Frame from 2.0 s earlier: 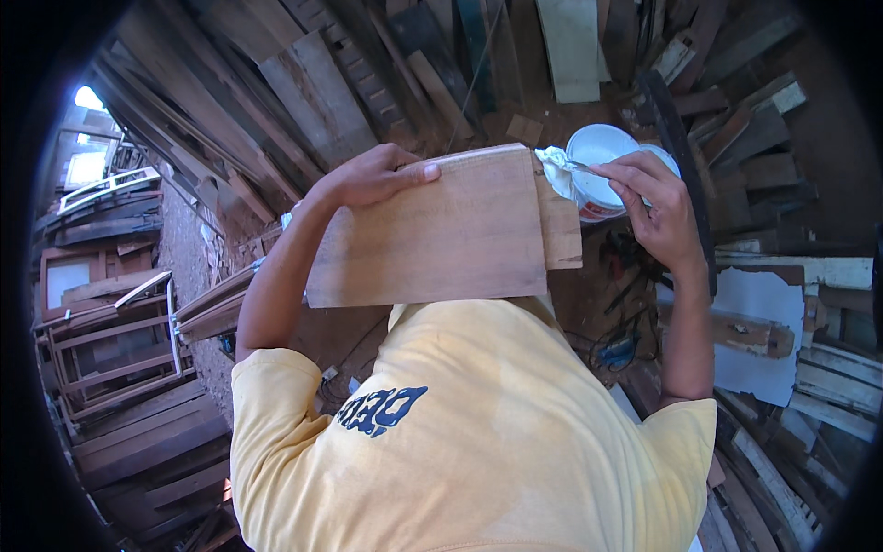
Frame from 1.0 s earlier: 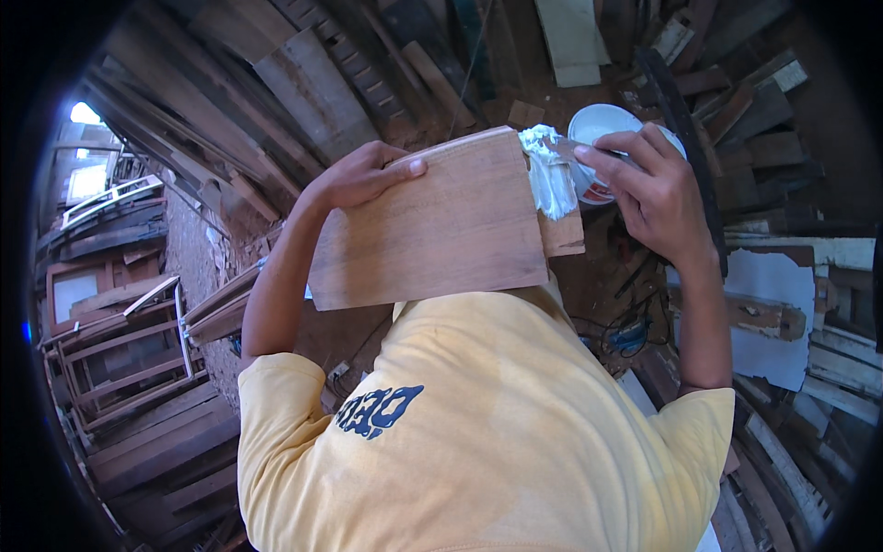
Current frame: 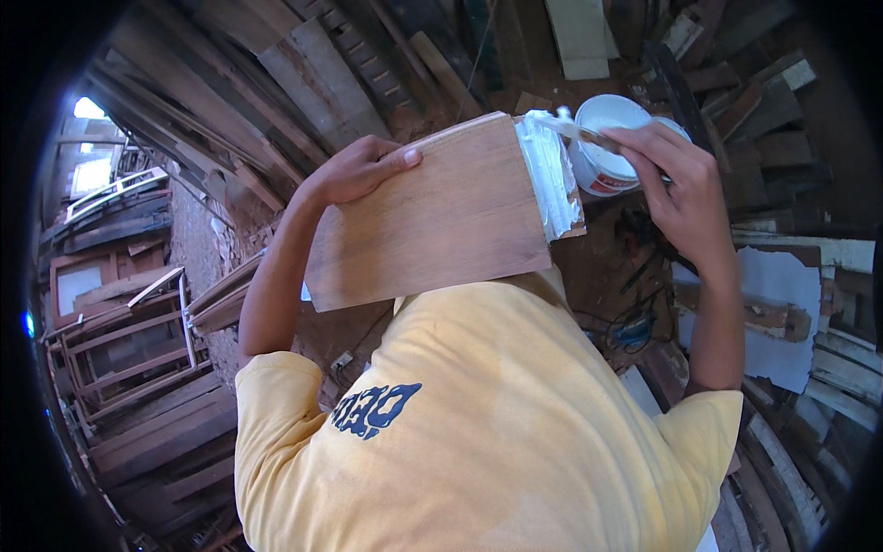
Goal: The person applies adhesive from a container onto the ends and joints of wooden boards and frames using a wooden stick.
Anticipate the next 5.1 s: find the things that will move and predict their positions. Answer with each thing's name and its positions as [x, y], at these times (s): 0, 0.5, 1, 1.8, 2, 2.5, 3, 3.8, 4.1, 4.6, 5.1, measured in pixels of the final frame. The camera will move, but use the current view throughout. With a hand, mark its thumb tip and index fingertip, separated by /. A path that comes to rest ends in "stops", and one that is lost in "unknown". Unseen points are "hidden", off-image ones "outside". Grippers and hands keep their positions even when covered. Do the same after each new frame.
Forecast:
wide wooden board with tenon ends: [436, 213] [435, 216] [433, 217] [432, 213] [433, 210] [429, 210] [428, 207] [424, 190] [407, 174] [411, 138] [438, 115]
wooden glue spreader stick: [582, 134] [576, 209] [577, 172] [602, 222] [567, 128] [556, 163] [580, 171] [646, 147] [619, 126] [635, 133] [619, 139]
left hand: [419, 157]/[408, 172] [416, 160]/[408, 174] [420, 160]/[409, 175] [419, 157]/[408, 170] [423, 154]/[411, 163] [417, 156]/[405, 168] [413, 154]/[402, 166] [397, 199]/[393, 162] [378, 196]/[373, 163] [388, 159]/[398, 136] [410, 135]/[416, 108]
right hand: [631, 152]/[613, 134] [622, 213]/[603, 202] [623, 199]/[600, 177] [643, 217]/[615, 200] [619, 149]/[597, 131] [611, 176]/[581, 159] [615, 198]/[596, 174] [665, 170]/[650, 155] [631, 127]/[628, 124] [651, 140]/[640, 134] [668, 175]/[648, 144]

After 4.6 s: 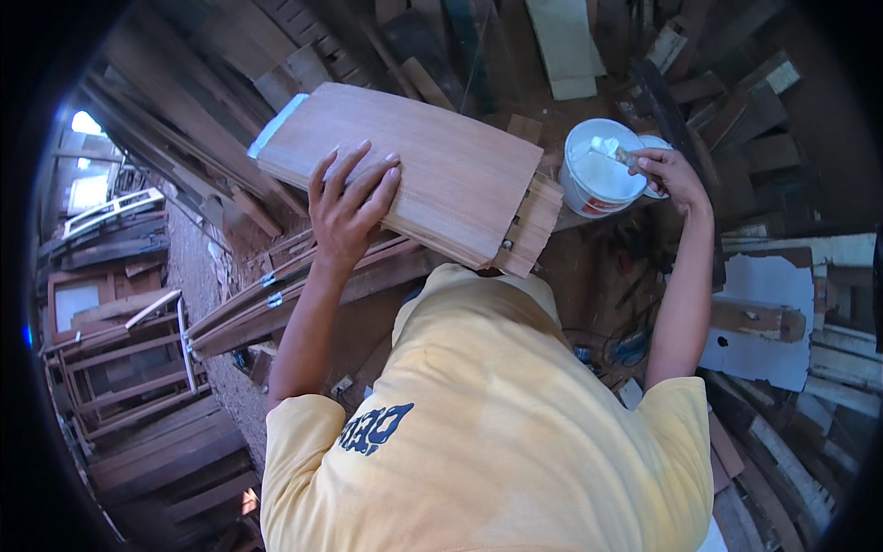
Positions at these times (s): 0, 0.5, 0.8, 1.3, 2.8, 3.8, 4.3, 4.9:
wide wooden board with tenon ends: [411, 172] [437, 151] [437, 145] [425, 135] [425, 159] [470, 141] [465, 130] [455, 128]
wooden glue spreader stick: [624, 156] [608, 169] [623, 154] [567, 235] [595, 161] [627, 171] [628, 178] [596, 236]
left hand: [389, 193]/[399, 170] [410, 170]/[416, 144] [412, 166]/[415, 142] [404, 159]/[408, 133] [355, 173]/[353, 152] [437, 156]/[450, 132] [439, 149]/[450, 125] [429, 143]/[440, 121]
right hand: [639, 162]/[629, 157] [655, 201]/[635, 174] [668, 198]/[653, 163] [626, 278]/[601, 246] [605, 167]/[609, 163] [670, 194]/[656, 173] [677, 216]/[662, 193] [643, 257]/[630, 239]

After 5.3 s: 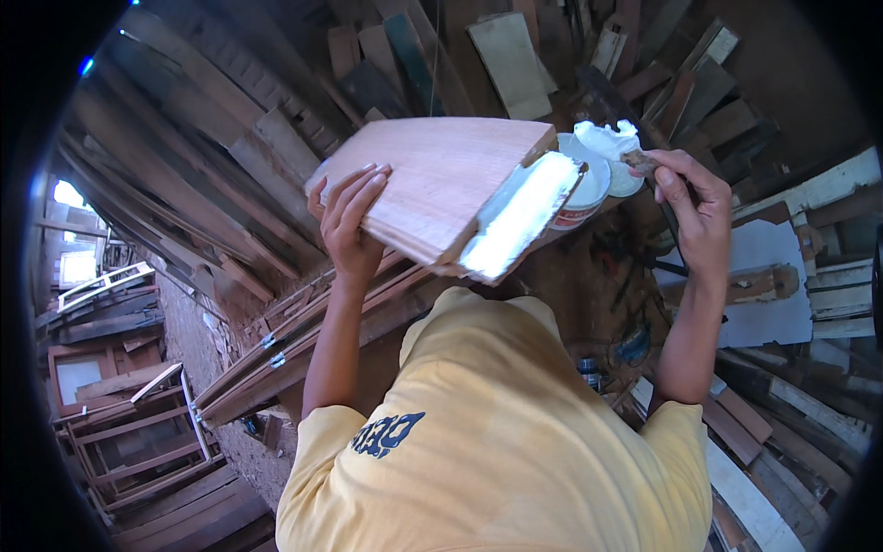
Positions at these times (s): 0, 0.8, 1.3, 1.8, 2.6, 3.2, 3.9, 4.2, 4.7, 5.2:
wide wooden board with tenon ends: [435, 190] [376, 162] [397, 169] [412, 181] [379, 178] [360, 170] [372, 126] [338, 140] [385, 166] [394, 179]
wooden glue spreader stick: [629, 155] [572, 97] [574, 104] [578, 144] [583, 138] [528, 226] [633, 178] [651, 214] [658, 250] [654, 250]
left hand: [385, 198]/[385, 176] [371, 208]/[350, 187] [375, 216]/[361, 201] [371, 216]/[357, 195] [357, 211]/[344, 193] [349, 200]/[347, 176] [346, 186]/[317, 159] [332, 181]/[311, 161] [384, 204]/[366, 180] [402, 219]/[385, 197]
right hand: [658, 171]/[643, 155] [674, 134]/[632, 90] [652, 129]/[619, 92] [654, 155]/[628, 130] [643, 158]/[622, 132] [586, 250]/[556, 224] [651, 201]/[635, 178] [664, 231]/[651, 210] [667, 268]/[660, 247] [663, 268]/[656, 247]

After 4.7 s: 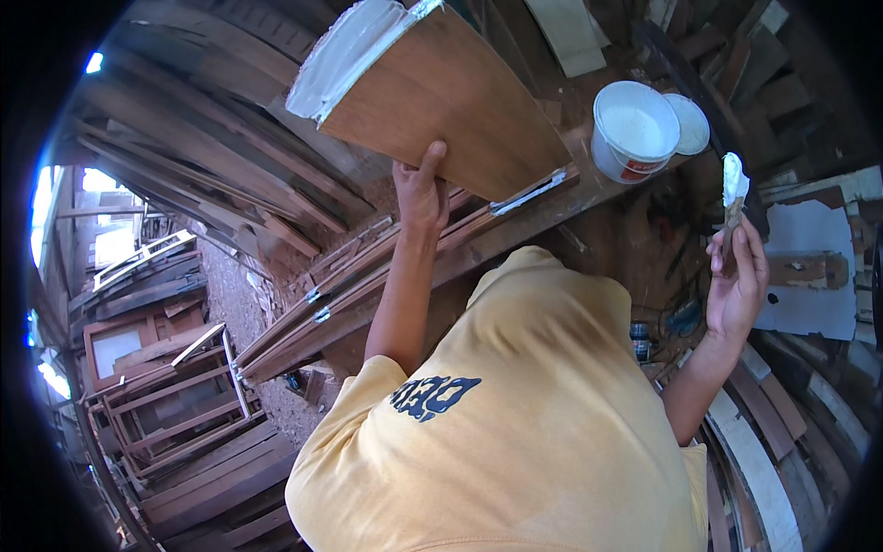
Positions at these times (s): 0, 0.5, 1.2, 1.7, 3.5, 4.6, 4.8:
wide wooden board with tenon ends: [441, 103] [451, 119] [453, 136] [462, 134] [480, 129] [481, 135] [479, 137]
wooden glue spreader stick: [733, 211] [729, 211] [721, 214] [720, 217] [698, 205] [701, 166] [693, 160]
left hand: [442, 143]/[420, 120] [461, 161]/[440, 138] [466, 183]/[446, 164] [473, 187]/[454, 168] [491, 181]/[476, 167] [482, 187]/[470, 169] [484, 191]/[470, 170]
right hand: [742, 232]/[734, 208] [739, 231]/[730, 208] [732, 234]/[722, 211] [730, 234]/[720, 211] [709, 221]/[697, 199] [703, 180]/[701, 167] [694, 165]/[694, 158]

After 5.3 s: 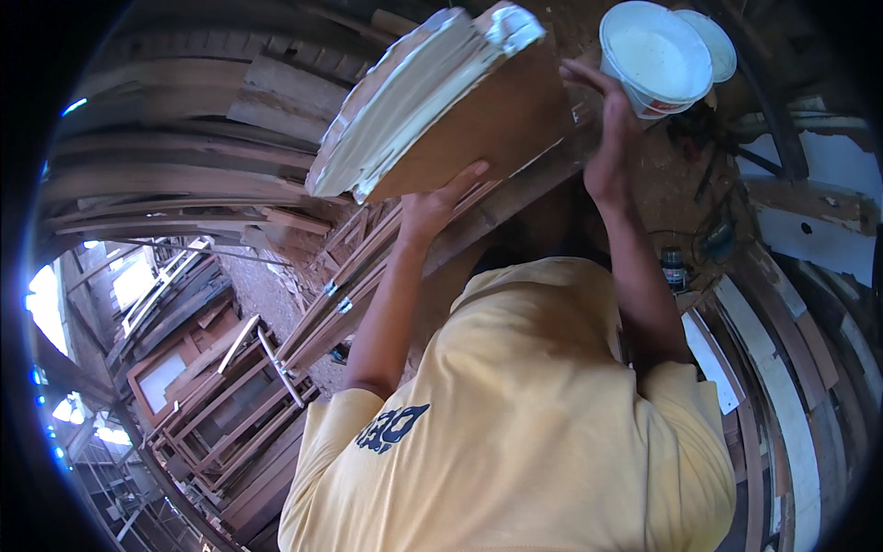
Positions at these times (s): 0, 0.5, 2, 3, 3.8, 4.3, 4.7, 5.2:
wide wooden board with tenon ends: [455, 110] [543, 127] [501, 104] [555, 124] [536, 153] stops
left hand: [481, 171]/[469, 160] [508, 179]/[501, 146] [506, 151]/[504, 132] [540, 169]/[518, 118] [493, 206]/[490, 148] [493, 189]/[496, 138] [484, 207]/[477, 155] [443, 222]/[429, 205]
right hand: [635, 97]/[596, 75] [575, 86]/[598, 66] [530, 197]/[530, 175] [713, 342]/[803, 246] unknown

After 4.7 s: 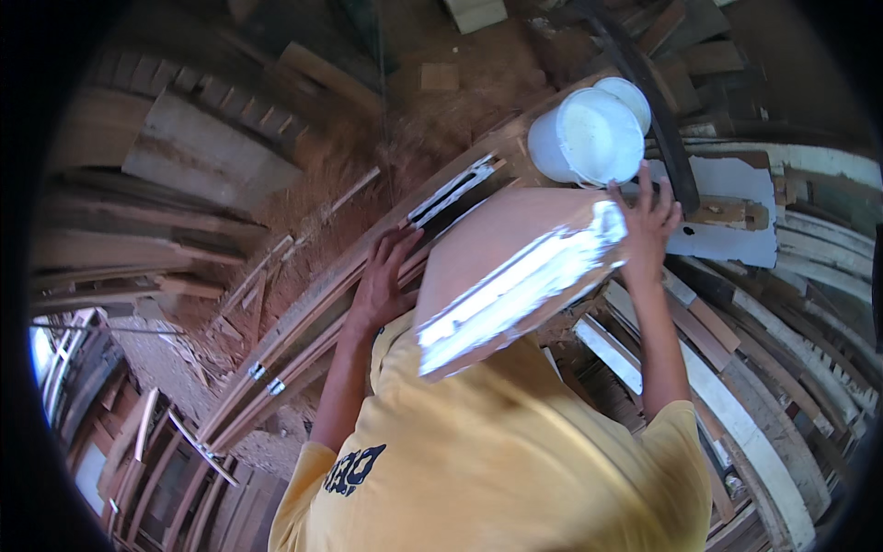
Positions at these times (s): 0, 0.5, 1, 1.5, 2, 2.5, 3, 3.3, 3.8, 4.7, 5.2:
left hand: [429, 282]/[420, 231] [376, 294]/[359, 277] [374, 296]/[371, 281] [371, 296]/[369, 281] [370, 296]/[370, 282] [371, 296]/[369, 279] [368, 286]/[358, 271] [360, 285]/[350, 272] [353, 280]/[331, 271] [343, 290]/[319, 285] [339, 294]/[309, 288]
right hand: [630, 219]/[621, 185] [488, 173]/[484, 139] [537, 200]/[542, 184] [531, 199]/[539, 196] [524, 212]/[519, 209] [496, 231]/[483, 235] [483, 105]/[421, 118] [716, 98]/[648, 50] [621, 189]/[604, 156] [608, 214]/[595, 184] [586, 222]/[596, 178]

